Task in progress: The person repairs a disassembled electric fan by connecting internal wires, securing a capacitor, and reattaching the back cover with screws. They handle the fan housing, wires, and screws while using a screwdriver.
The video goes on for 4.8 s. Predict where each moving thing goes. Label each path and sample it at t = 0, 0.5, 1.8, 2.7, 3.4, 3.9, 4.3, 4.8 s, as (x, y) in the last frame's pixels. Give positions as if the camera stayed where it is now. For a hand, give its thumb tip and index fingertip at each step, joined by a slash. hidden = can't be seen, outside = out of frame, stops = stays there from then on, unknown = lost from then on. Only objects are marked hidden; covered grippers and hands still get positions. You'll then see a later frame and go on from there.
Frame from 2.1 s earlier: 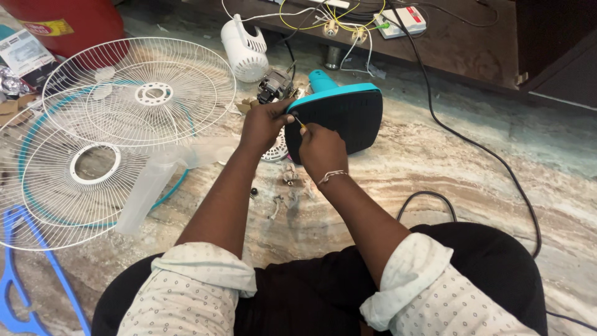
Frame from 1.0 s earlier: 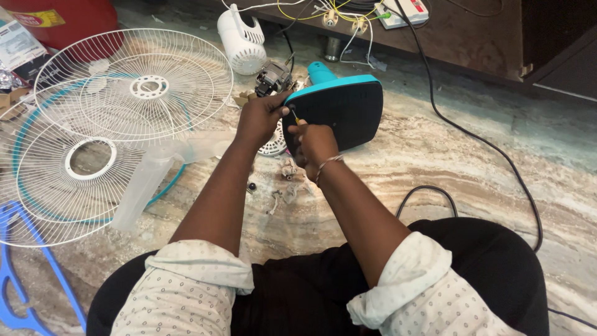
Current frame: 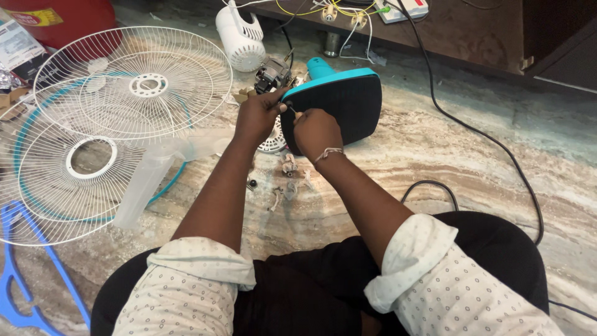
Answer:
yellow screwdriver: (297, 114) (294, 110) (323, 154) (314, 161) (297, 163) (297, 165) (298, 166) hidden
left hand: (286, 107)/(288, 87) (287, 106)/(289, 85) (284, 109)/(283, 82) (249, 173)/(251, 168) (247, 167)/(237, 163) (234, 184)/(231, 185) (232, 189)/(230, 186) (248, 179)/(245, 179)
right hand: (299, 111)/(298, 122) (296, 121)/(301, 123) (321, 158)/(324, 154) (311, 168)/(312, 159) (301, 168)/(299, 162) (298, 170)/(300, 165) (300, 170)/(299, 166) (295, 175)/(280, 159)

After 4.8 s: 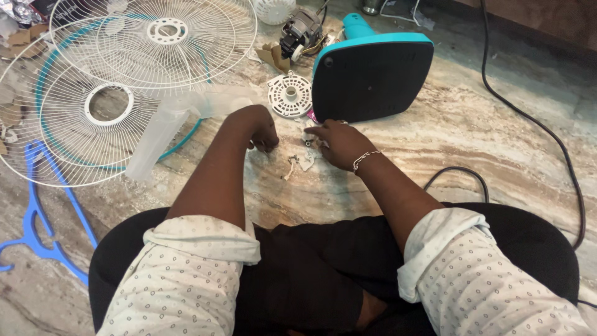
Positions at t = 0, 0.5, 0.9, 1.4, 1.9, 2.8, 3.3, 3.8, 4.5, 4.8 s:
teal fan base with black bottom cover: (370, 77) (370, 77) (370, 77) (370, 77) (370, 77) (375, 75) (377, 74) (363, 41) (340, 37) (333, 41)
small metal screw: hidden hidden (268, 102) (317, 88) (325, 87) hidden hidden hidden hidden hidden
left hand: (271, 147)/(268, 148) (274, 136)/(274, 131) (276, 117)/(274, 112) (317, 91)/(315, 89) (327, 89)/(326, 86) (326, 98)/(312, 103) (321, 91)/(313, 91) (292, 55)/(284, 38) (291, 73)/(282, 61) (291, 78)/(285, 68)
right hand: (321, 148)/(307, 130) (331, 139)/(326, 132) (326, 138)/(321, 128) (320, 102)/(318, 91) (326, 92)/(326, 83) (400, 66)/(406, 63) (398, 93)/(402, 90) (393, 69)/(396, 68) (381, 58)/(383, 56) (378, 58)/(381, 56)

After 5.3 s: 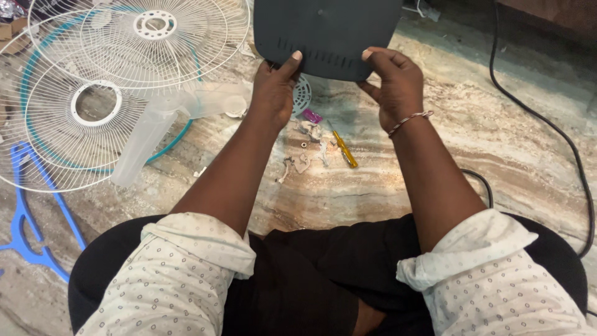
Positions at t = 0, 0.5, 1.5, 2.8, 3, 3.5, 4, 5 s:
teal fan base with black bottom cover: (326, 30) (321, 19) (368, 25) (372, 22) (377, 21) (376, 21) (370, 21) (367, 15)
yellow screwdriver: (343, 147) (343, 147) (343, 147) (343, 147) (343, 147) (343, 147) (343, 147) (405, 86)
small metal screw: hidden hidden (387, 84) (381, 82) (384, 79) (378, 78) (375, 77) (372, 75)
left hand: (299, 53)/(286, 43) (346, 56)/(312, 49) (377, 66)/(364, 58) (381, 70)/(367, 59) (381, 73)/(367, 60) (376, 73)/(364, 56) (373, 72)/(358, 57) (369, 71)/(353, 58)
right hand: (367, 55)/(370, 54) (360, 52)/(359, 54) (395, 83)/(391, 86) (387, 83)/(396, 82) (389, 76)/(397, 80) (382, 80)/(390, 81) (371, 98)/(370, 100) (391, 88)/(402, 84)

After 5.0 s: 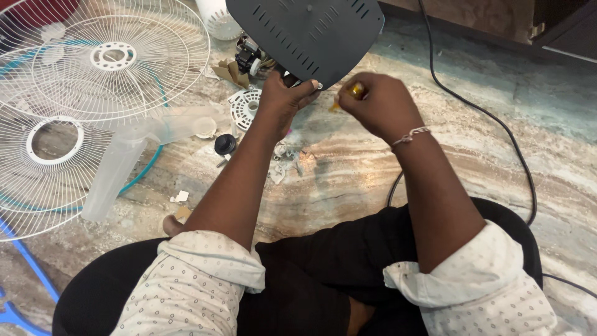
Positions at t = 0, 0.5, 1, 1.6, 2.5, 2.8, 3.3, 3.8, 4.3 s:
yellow screwdriver: (349, 95) (343, 76) (344, 74) (329, 82) (335, 74) (331, 77) (339, 77) (343, 75) (335, 79)
right hand: (337, 98)/(347, 92) (335, 74)/(346, 69) (335, 71)/(346, 67) (312, 84)/(324, 72) (328, 77)/(326, 56) (317, 79)/(318, 50) (322, 78)/(334, 59) (331, 76)/(340, 59) (323, 84)/(330, 70)

